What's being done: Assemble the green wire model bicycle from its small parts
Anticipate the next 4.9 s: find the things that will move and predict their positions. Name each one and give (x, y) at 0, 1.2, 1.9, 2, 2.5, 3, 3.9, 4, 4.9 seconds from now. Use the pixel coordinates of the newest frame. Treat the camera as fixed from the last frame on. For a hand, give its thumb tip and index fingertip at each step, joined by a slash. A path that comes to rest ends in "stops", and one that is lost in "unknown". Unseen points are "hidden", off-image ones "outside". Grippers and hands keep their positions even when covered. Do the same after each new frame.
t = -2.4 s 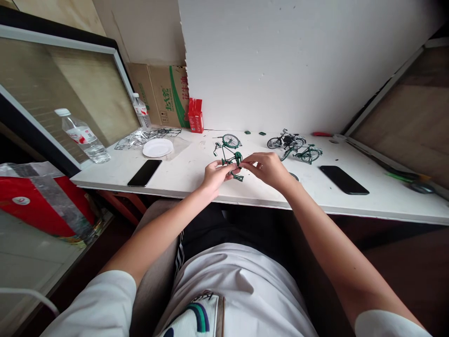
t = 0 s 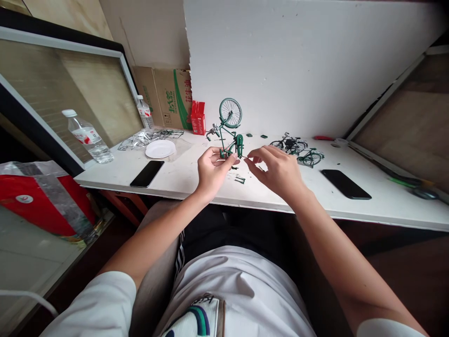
green model bicycle frame with front wheel: (229, 137) (231, 144) (230, 140) (231, 140) (231, 139) (234, 139) (238, 138) (240, 138) (243, 139)
right hand: (249, 159)/(250, 160) (242, 164)/(246, 168) (242, 160)/(245, 164) (243, 160)/(247, 166) (242, 160)/(246, 162) (243, 159)/(246, 166) (246, 158)/(249, 169) (248, 158)/(250, 171) (244, 158)/(245, 163)

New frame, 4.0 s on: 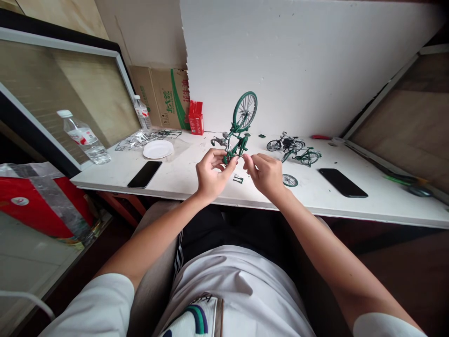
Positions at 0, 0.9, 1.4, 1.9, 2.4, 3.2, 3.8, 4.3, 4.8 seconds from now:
green model bicycle frame with front wheel: (237, 138) (240, 138) (232, 135) (225, 139) (227, 141) (229, 145) (223, 149) (231, 149) (233, 148)
loose green spoked model wheel: (289, 181) (289, 181) (289, 181) (288, 180) (281, 159) (272, 165) (269, 160) (265, 158) (261, 160)
right hand: (245, 157)/(247, 170) (241, 158)/(243, 162) (265, 154)/(266, 164) (286, 183)/(285, 168) (277, 161)/(278, 162) (265, 170)/(271, 172) (259, 162)/(256, 164) (253, 161)/(255, 168) (253, 163)/(248, 170)

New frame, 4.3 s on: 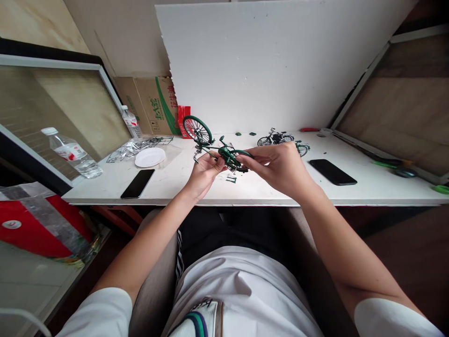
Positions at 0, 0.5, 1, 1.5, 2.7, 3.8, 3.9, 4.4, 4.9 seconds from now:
green model bicycle frame with front wheel: (217, 151) (218, 150) (223, 141) (218, 134) (215, 131) stops
loose green spoked model wheel: (241, 158) (238, 160) (241, 151) (236, 147) (232, 146) stops
left hand: (229, 160)/(219, 160) (228, 157)/(224, 156) (230, 157)/(225, 158) (231, 164)/(232, 151) stops
right hand: (236, 161)/(241, 167) (237, 163)/(235, 170) (238, 152)/(240, 161) (240, 157)/(227, 150) (235, 161)/(223, 145) (236, 160)/(225, 146) (236, 160)/(227, 143) (238, 156)/(228, 142) (235, 160)/(226, 144)

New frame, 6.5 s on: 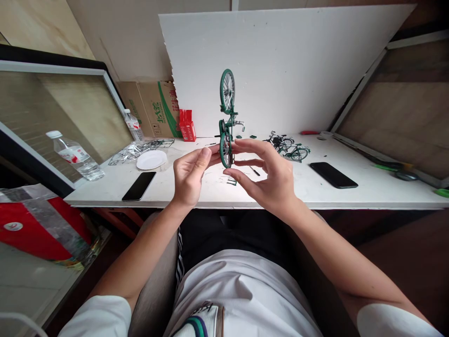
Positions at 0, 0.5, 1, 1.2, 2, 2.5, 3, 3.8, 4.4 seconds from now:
green model bicycle frame with front wheel: (228, 126) (228, 123) (222, 131) (223, 139) (221, 160) (219, 156) (226, 159) stops
loose green spoked model wheel: (226, 150) (229, 149) (228, 149) (229, 151) (230, 158) (229, 148) (237, 150) (231, 148) (232, 150)
left hand: (211, 150)/(223, 148) (232, 160)/(231, 147) (223, 154)/(227, 148) (227, 159)/(226, 153) (224, 170)/(225, 155) (217, 162)/(221, 151) (223, 165)/(227, 155) (223, 168)/(226, 151) (224, 169)/(228, 153)
right hand: (227, 178)/(233, 139) (232, 166)/(230, 142) (234, 165)/(227, 149) (232, 162)/(229, 154) (237, 158)/(230, 155) (238, 156)/(241, 152) (239, 158)/(239, 159) (235, 161)/(233, 156) (237, 162)/(236, 159)

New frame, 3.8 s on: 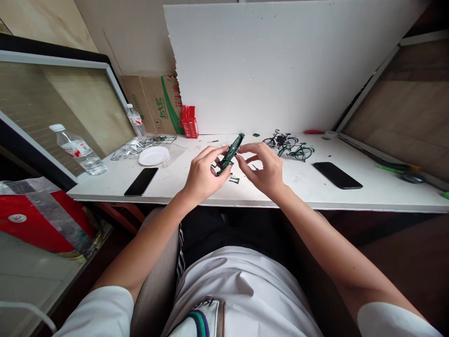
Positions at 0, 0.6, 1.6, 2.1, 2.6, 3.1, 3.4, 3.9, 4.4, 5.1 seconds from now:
loose green spoked model wheel: (236, 145) (237, 147) (236, 144) (236, 147) (240, 144) (240, 149) (243, 151) (243, 151) (243, 150) (241, 146)
left hand: (227, 165)/(231, 148) (228, 167)/(233, 150) (226, 163)/(228, 153) (225, 162)/(228, 151) (222, 161)/(228, 146) (225, 162)/(231, 148) (228, 164)/(234, 153) (225, 162)/(237, 155) (222, 159)/(232, 156) (222, 160)/(232, 153)
right hand: (240, 159)/(238, 153) (241, 160)/(241, 157) (237, 151)/(238, 159) (241, 156)/(241, 161) (241, 147)/(242, 166) (248, 151)/(243, 146) (251, 151)/(244, 147) (251, 152)/(243, 148) (247, 153)/(242, 147) (236, 155)/(239, 159)

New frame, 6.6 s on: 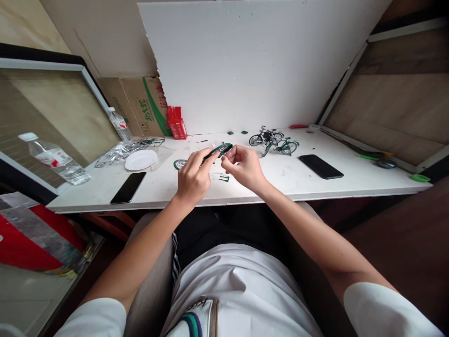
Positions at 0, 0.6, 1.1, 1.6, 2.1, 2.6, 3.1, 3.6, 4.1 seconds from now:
green model bicycle frame with front wheel: (212, 154) (211, 160) (209, 157) (212, 159) (213, 165) (207, 166) (213, 157) (207, 163) (205, 166)
loose green spoked model wheel: (223, 149) (226, 156) (240, 141) (250, 154) (258, 164) stops
left hand: (208, 163)/(220, 151) (213, 167)/(225, 158) (204, 164)/(218, 156) (206, 166)/(216, 164) (212, 171)/(216, 168) (211, 177)/(216, 171) (212, 177)/(210, 174) (214, 172)/(210, 167) (210, 173)/(207, 170)
right hand: (219, 160)/(227, 162) (231, 156)/(225, 155) (247, 142)/(243, 141) (257, 164)/(253, 164) (221, 166)/(220, 157) (220, 173)/(215, 174) (225, 172)/(219, 168) (222, 179)/(217, 176) (221, 176)/(217, 177)

